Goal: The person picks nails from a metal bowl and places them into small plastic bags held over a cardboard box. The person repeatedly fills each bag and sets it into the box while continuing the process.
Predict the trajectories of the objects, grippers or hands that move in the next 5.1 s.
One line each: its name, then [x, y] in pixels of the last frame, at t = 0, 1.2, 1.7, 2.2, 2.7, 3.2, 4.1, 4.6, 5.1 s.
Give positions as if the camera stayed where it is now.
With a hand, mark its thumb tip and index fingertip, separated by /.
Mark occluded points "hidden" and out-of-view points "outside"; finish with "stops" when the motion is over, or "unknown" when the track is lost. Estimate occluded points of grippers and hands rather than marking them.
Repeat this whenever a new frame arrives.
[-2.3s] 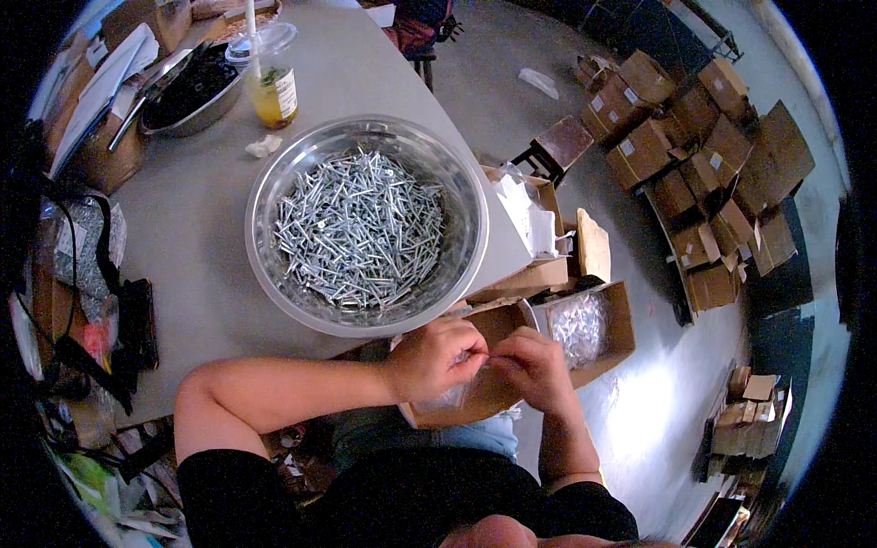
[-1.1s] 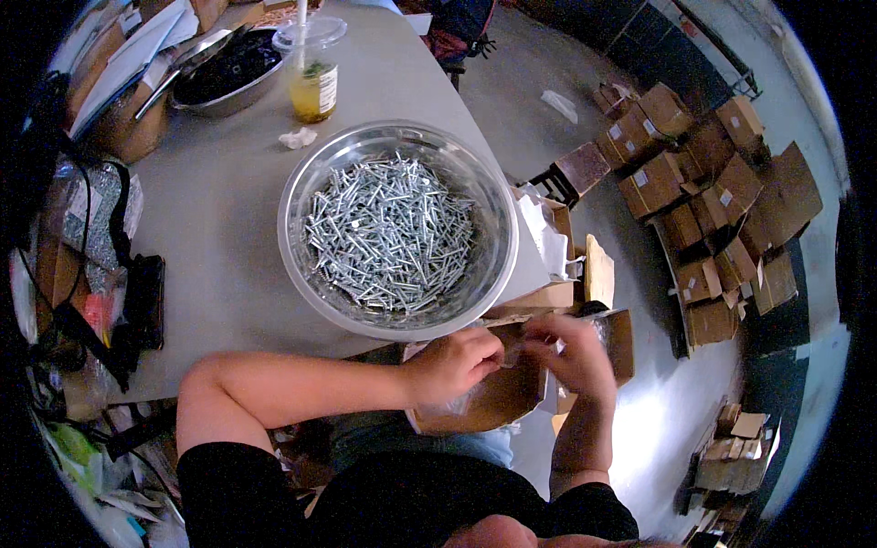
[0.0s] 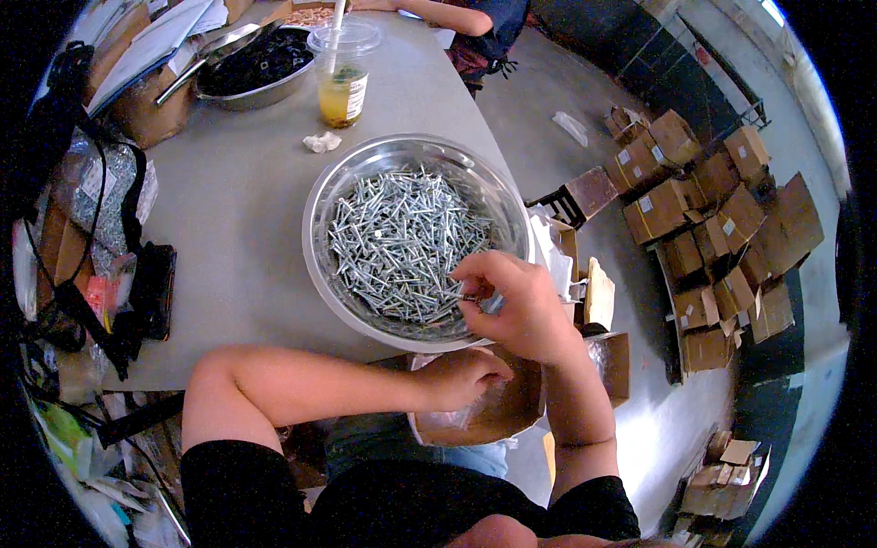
few silver nails: [469, 297] [505, 392] [496, 400] [510, 411] [510, 407] [510, 408] [483, 388] [488, 392] hidden
left hand: [500, 384]/[503, 380] [487, 384]/[487, 382] [488, 389]/[487, 388] [497, 385]/[497, 381] [492, 387]/[485, 386] [493, 394]/[492, 390] [488, 400]/[502, 381] [489, 398]/[505, 378] [490, 389]/[491, 380]
right hand: [469, 302]/[463, 277] [501, 392]/[506, 382] [484, 406]/[524, 380] [498, 412]/[519, 403] [499, 413]/[524, 402] [500, 413]/[512, 407] [506, 404]/[518, 389] [511, 404]/[520, 394] [500, 395]/[508, 386]

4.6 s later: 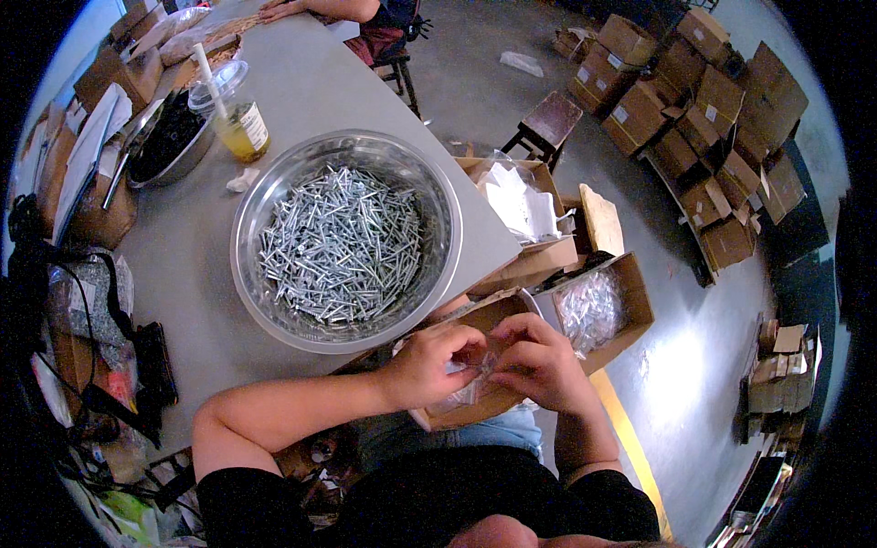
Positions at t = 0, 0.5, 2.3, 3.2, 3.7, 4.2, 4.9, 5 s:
few silver nails: hidden hidden hidden [384, 236] [428, 240] [489, 327] [468, 360] [464, 360]
left hand: [475, 373]/[484, 347] [473, 363]/[471, 353] [472, 355]/[468, 350] [493, 366]/[479, 363] [489, 362]/[485, 358] [493, 371]/[477, 361] [495, 378]/[486, 355] [492, 382]/[485, 359]
right hand: [497, 374]/[502, 362] [487, 366]/[492, 355] [499, 355]/[501, 344] [388, 240]/[382, 228] [444, 238]/[434, 230] [514, 332]/[507, 322] [478, 372]/[473, 350] [484, 375]/[475, 358]

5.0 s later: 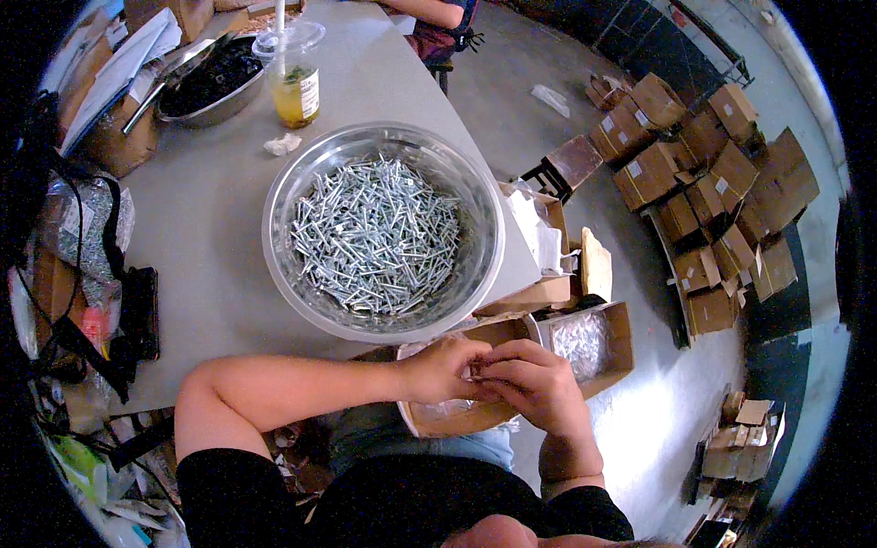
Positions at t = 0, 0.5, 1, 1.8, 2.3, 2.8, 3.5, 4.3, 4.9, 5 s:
small clear plastic bag: hidden hidden hidden hidden hidden [496, 375] [487, 371] [483, 366] [475, 367] [475, 369]
few silver nails: [476, 370] [472, 380] [471, 395] hidden hidden hidden hidden hidden hidden hidden
few silver nails: hidden hidden hidden hidden hidden hidden hidden [411, 258] [473, 362] [474, 367]
left hand: [489, 396]/[486, 374] [485, 408]/[488, 386] [491, 367]/[489, 359] [489, 351]/[480, 346] [481, 369]/[479, 353] [484, 367]/[482, 367] [496, 367]/[497, 364] [503, 386]/[492, 369] [503, 397]/[505, 361] [500, 400]/[503, 360]
right hand: [491, 387]/[488, 370] [485, 395]/[483, 371] [504, 373]/[511, 359] [565, 362]/[578, 370] [488, 395]/[488, 386] [517, 373]/[517, 365] [416, 268]/[410, 243] [423, 268]/[416, 249] [486, 374]/[486, 352] [492, 379]/[491, 359]

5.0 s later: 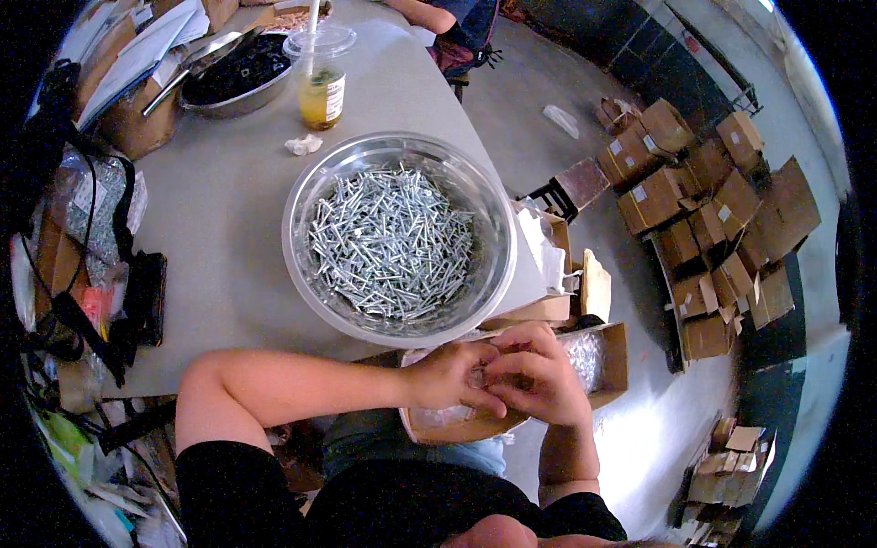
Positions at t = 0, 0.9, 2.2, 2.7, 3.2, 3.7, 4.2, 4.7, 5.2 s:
small clear plastic bag: [478, 378] [564, 356] hidden hidden hidden hidden hidden hidden hidden
few silver nails: hidden hidden hidden hidden hidden hidden [455, 319] [451, 324] [488, 333]
left hand: [500, 410]/[505, 371] [493, 369]/[482, 362] [479, 381]/[491, 369] [485, 389]/[492, 382] [494, 387]/[490, 377] [504, 378]/[495, 377] [500, 387]/[491, 380] [506, 396]/[485, 381] [504, 384]/[495, 373]
right hand: [494, 388]/[496, 369] [565, 361]/[569, 356] [510, 358]/[506, 362] [445, 317]/[461, 302] [459, 348]/[449, 301] [472, 339]/[457, 321] [476, 327]/[461, 310] [472, 342]/[453, 322] [508, 342]/[502, 337]

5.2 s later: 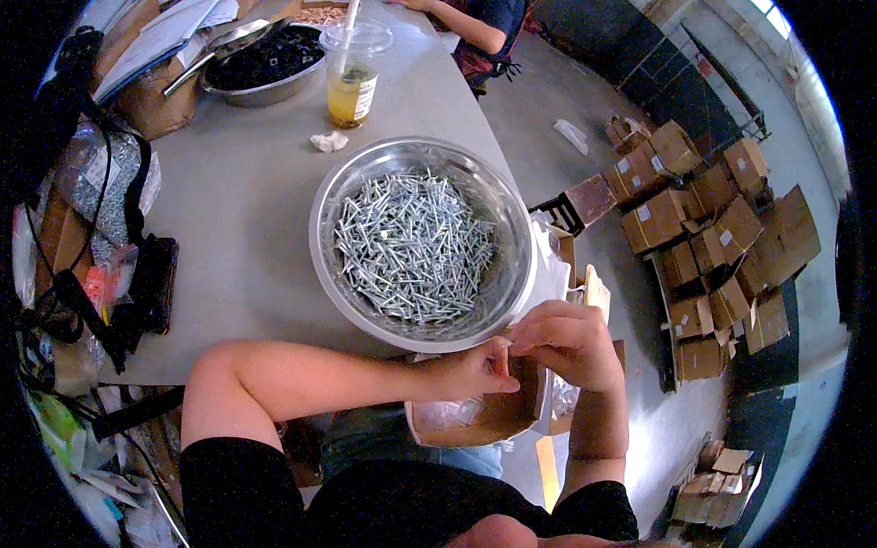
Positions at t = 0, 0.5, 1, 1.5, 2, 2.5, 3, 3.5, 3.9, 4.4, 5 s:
open cardboard box with white rim: [477, 393] [477, 393] [477, 393] [477, 393] [477, 393] [477, 393] [471, 391] [467, 389] [463, 389] [465, 386] [482, 365]
small clear plastic bag: [496, 370] [491, 366] [495, 377] [498, 388] [501, 398] [478, 397] [475, 403] [473, 403] [469, 406] [467, 406] hidden
few silver nails: [504, 341] [490, 360] [499, 371] [507, 380] [515, 389] hidden hidden hidden hidden hidden hidden
left hand: [512, 392]/[502, 380] [519, 384]/[526, 352] [501, 406]/[521, 387] [480, 485]/[477, 468] [496, 429]/[493, 413] [499, 412]/[481, 398] [493, 420]/[476, 407] [492, 421]/[477, 408] [480, 428]/[467, 414] [476, 422]/[466, 406] [439, 428]/[438, 418]
right hand: [523, 351]/[518, 346] [511, 368]/[503, 352] [504, 397]/[490, 379] [381, 391]/[364, 361] [503, 396]/[514, 383] [473, 470]/[464, 461] [449, 453]/[442, 436] [449, 452]/[444, 434] [446, 448]/[446, 444] [449, 449]/[453, 453] [465, 432]/[465, 426]

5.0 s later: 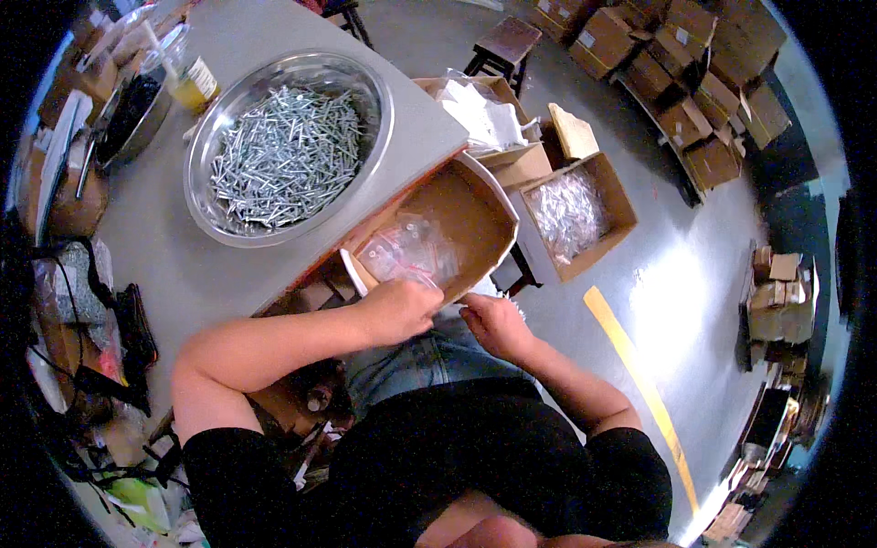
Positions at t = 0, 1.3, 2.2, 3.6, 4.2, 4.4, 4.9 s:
open cardboard box with white rim: [432, 236] [450, 256] [456, 261] stops
left hand: [429, 321]/[423, 311] [445, 349]/[437, 329] [457, 297]/[450, 246] [435, 247]/[436, 225] [442, 265]/[441, 250] [446, 262]/[448, 253] [463, 262]/[451, 262]
right hand: [466, 316]/[463, 309] [481, 358]/[487, 347] [451, 279]/[438, 257] [521, 237]/[526, 224] [453, 274]/[459, 248] [464, 245]/[466, 220] [356, 177]/[343, 169]

